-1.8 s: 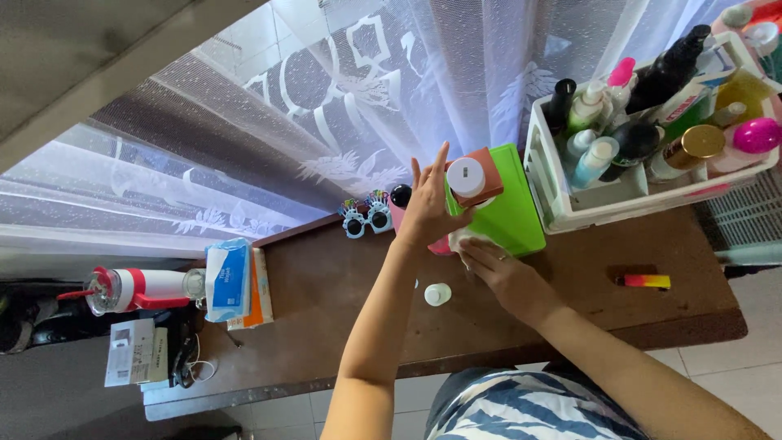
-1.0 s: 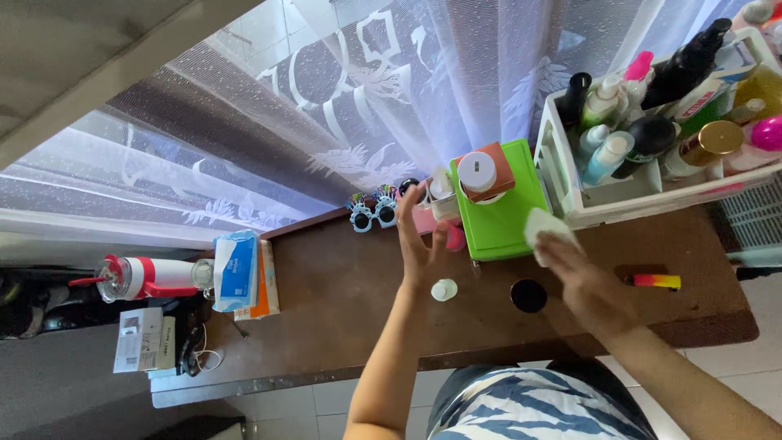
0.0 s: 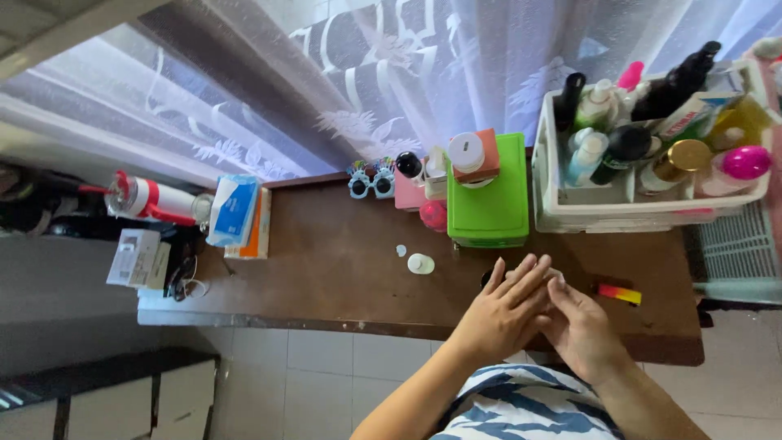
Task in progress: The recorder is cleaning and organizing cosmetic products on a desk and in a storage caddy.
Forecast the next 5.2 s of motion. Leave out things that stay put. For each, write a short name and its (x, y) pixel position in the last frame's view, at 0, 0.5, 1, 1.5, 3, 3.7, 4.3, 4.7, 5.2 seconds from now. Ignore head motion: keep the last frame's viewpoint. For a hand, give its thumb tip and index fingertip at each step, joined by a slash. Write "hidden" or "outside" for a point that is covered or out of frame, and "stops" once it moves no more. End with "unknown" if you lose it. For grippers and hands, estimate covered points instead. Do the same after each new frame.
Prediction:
white wipe: (552, 276) (469, 258) (468, 142) (463, 151) (475, 242) (476, 243) (480, 239) (526, 208) (518, 146)
left hand: (537, 315)/(552, 276) (449, 264)/(460, 249) (458, 148)/(460, 143) (458, 162)/(464, 162) (462, 257)/(472, 247) (463, 266)/(474, 251) (465, 258)/(477, 247) (507, 235)/(516, 218) (525, 168)/(523, 147)
right hand: (559, 281)/(532, 275) (494, 285)/(498, 257) (470, 198)/(525, 145) (473, 184)/(517, 147) (459, 194)/(499, 154) (482, 229)/(509, 190) (509, 265)/(519, 237) (509, 269)/(516, 239) (519, 270)/(517, 239)

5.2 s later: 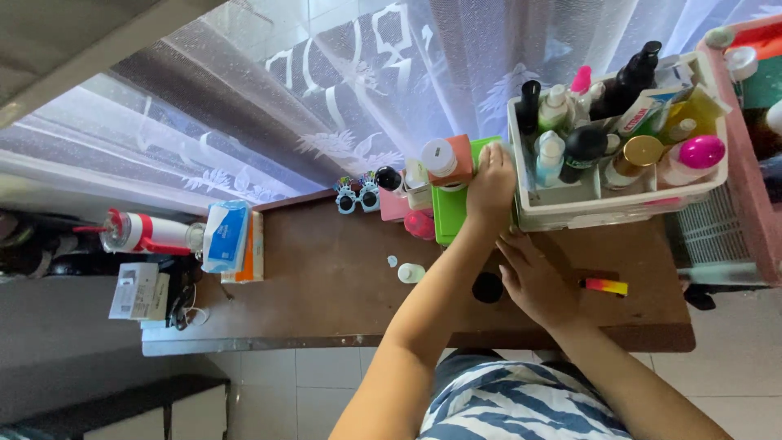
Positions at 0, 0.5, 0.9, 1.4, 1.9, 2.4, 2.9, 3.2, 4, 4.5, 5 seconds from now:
white wipe: (494, 148) (499, 203) (446, 306) (400, 284) (427, 231) (425, 240) (471, 241) (448, 245) (530, 284) (491, 271) (569, 245)
round jar with black lid: (487, 287) (486, 286) (485, 285) (490, 232) (482, 199) stops
small white-capped bottle: (411, 273) (411, 273) (411, 273) (404, 272) (441, 213) (447, 204) stops
red and yellow lighter: (605, 286) (605, 286) (605, 286) (605, 286) (605, 286) (605, 286) (605, 286) (605, 286) (593, 287) (629, 275) (716, 328)
left hand: (503, 168)/(499, 148) (504, 229)/(510, 208) (435, 294)/(435, 290) (415, 276)/(399, 265) (451, 227)/(433, 203) (416, 237)/(421, 220) (465, 261)/(476, 242) (452, 263)/(458, 243) (530, 305)/(540, 293) (501, 289)/(503, 276) (559, 271)/(563, 254)
right hand: (503, 269)/(498, 239) (517, 276)/(512, 264) (489, 315)/(478, 287) (474, 255)/(480, 225) (481, 253)/(487, 235) (484, 254)/(492, 239) (525, 283)/(530, 264) (549, 289)/(551, 270) (605, 303)/(602, 279) (632, 289)/(636, 274) (716, 338)/(705, 327)

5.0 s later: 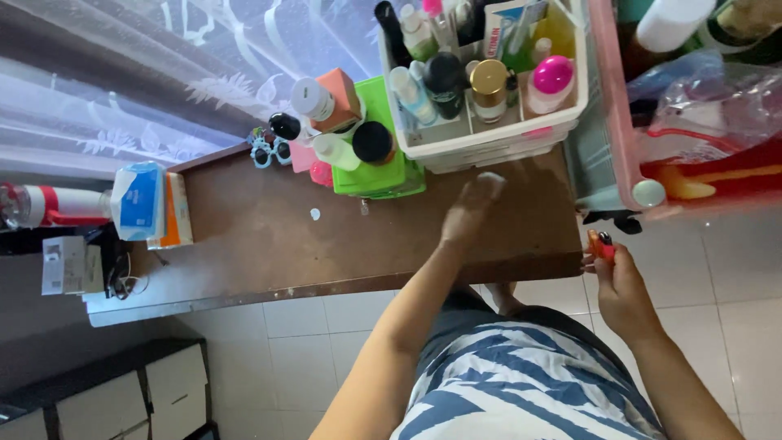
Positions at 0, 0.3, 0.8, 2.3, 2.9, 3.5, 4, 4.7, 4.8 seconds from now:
white wipe: (490, 183) (546, 171) (488, 227) hidden (369, 249) (360, 299) (347, 324) (362, 362) (363, 370)
red and yellow lighter: (601, 247) (595, 255) (588, 246) (576, 248) (561, 247) (506, 180) (500, 173) (498, 173) (500, 182)
left hand: (481, 209)/(486, 193) (525, 180)/(528, 167) (480, 265)/(491, 229) (442, 226)/(454, 218) (368, 240)/(368, 234) (363, 286)/(364, 281) (352, 311)/(356, 313) (370, 352)/(368, 348) (370, 357)/(368, 356)
right hand: (595, 256)/(590, 247) (597, 266)/(593, 254) (582, 257)/(578, 245) (570, 258)/(569, 248) (557, 255)/(550, 247) (493, 179)/(486, 181) (494, 160)/(489, 157) (494, 163)/(493, 164) (496, 169)/(495, 170)

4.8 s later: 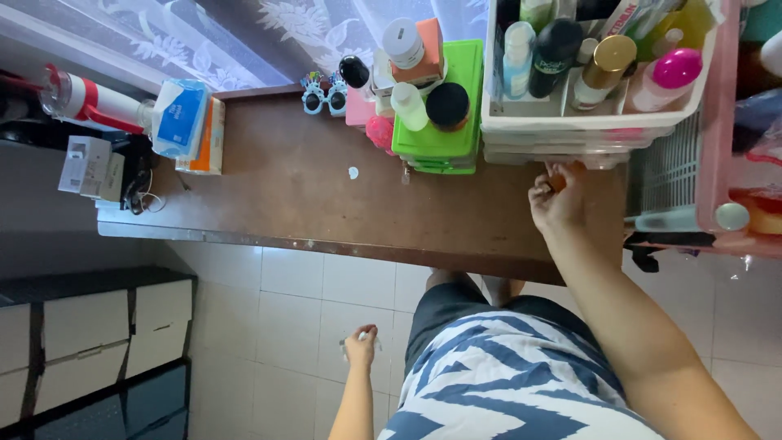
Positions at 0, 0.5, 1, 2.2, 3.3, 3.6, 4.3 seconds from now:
white wipe: (367, 337) (363, 350) (374, 346) (377, 342) (381, 341) (384, 339) (345, 339)
red and yellow lighter: (562, 180) (558, 223) (570, 212) (572, 231) (569, 148) (557, 152) hidden
clear drawer with makeup compacts: (553, 159) (559, 177) (558, 177) hidden hidden hidden hidden
clear drawer with pink and green items: (572, 136) (572, 136) (572, 136) (572, 136) (572, 136) (572, 136) (591, 145)
left hand: (376, 327)/(374, 325) (371, 335)/(369, 341) (380, 333)/(377, 335) (382, 330)/(381, 332) (387, 330)/(384, 329) (389, 328)/(389, 329) (355, 326)/(347, 334)
right hand: (562, 165)/(560, 166) (569, 206)/(564, 203) (556, 209)/(555, 204) (576, 217)/(559, 223) (580, 176)/(580, 164) (557, 187)/(558, 174) (566, 167)/(577, 156)

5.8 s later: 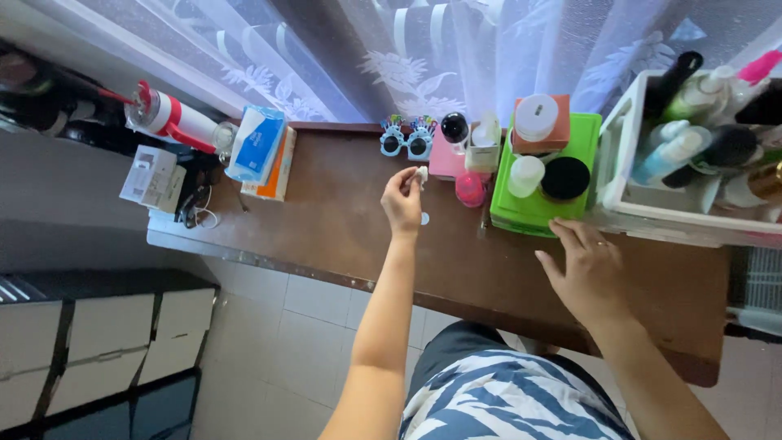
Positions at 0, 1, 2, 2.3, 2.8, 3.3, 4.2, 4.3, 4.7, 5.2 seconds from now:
white wipe: (420, 176) (477, 125) hidden hidden hidden hidden hidden hidden (433, 203) (443, 276)
clear bottle with glossy black cap: (455, 130) hidden (442, 106) (570, 75) (603, 117) (596, 120) stops
left hand: (418, 177)/(415, 169) (479, 124)/(478, 113) (452, 122)/(438, 88) (550, 105)/(545, 42) (592, 144)/(592, 105) (500, 67)/(499, 60) (477, 228)/(467, 204) (476, 224)/(468, 206) (429, 206)/(434, 197) (432, 275)/(447, 272)
right hand: (540, 256)/(554, 224) (570, 232)/(586, 222) (577, 234)/(602, 240) (591, 256)/(629, 251) (572, 243)/(589, 223) (569, 232)/(587, 206) (508, 293)/(520, 276) (508, 297)/(518, 287) (497, 296)/(506, 299) (490, 287)/(494, 287)

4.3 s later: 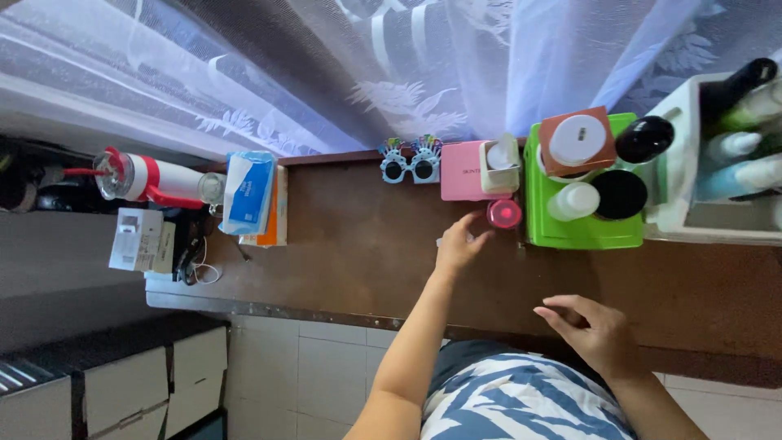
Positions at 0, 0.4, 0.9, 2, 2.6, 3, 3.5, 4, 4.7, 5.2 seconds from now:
white wipe: hidden (441, 215) (460, 286) (414, 233) (343, 159) (342, 261) (347, 262) (540, 273) (698, 243) (649, 257)
left hand: (489, 231)/(478, 212) (437, 219)/(442, 208) (449, 286)/(464, 282) (406, 248)/(421, 238) (349, 171)/(353, 155) (345, 278)/(344, 261) (360, 277)/(358, 261) (526, 304)/(547, 284) (655, 267)/(709, 248) (632, 277)/(651, 257)
right hand: (542, 312)/(551, 300) (528, 309)/(536, 311) (517, 299)/(521, 298) (521, 303)/(525, 301) (526, 311)/(529, 309) (521, 304)/(523, 301) (513, 306)/(515, 302) (583, 309)/(585, 306) outside outside

